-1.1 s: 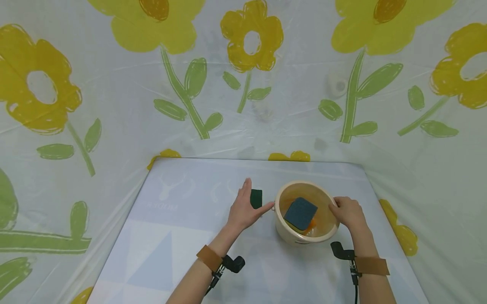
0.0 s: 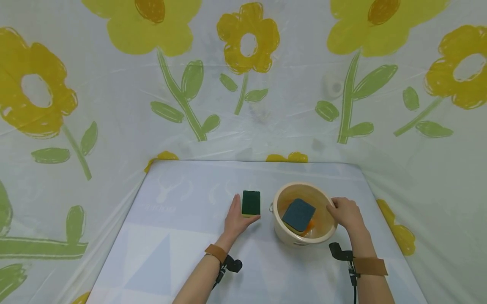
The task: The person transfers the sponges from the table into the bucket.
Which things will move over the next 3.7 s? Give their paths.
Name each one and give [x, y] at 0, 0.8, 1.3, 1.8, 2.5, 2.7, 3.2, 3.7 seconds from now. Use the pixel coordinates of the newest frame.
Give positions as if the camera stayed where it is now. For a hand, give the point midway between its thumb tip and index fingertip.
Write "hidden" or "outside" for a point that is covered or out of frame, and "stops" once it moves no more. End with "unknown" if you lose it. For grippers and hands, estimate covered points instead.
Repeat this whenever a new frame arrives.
dark green scouring sponge: [251, 203] [252, 202] [252, 201] [246, 195] [292, 196] [300, 201] [301, 209] [298, 209]
left hand: [247, 206] [251, 205] [250, 205] [244, 199] [293, 200] [299, 205] [300, 208] [294, 209]

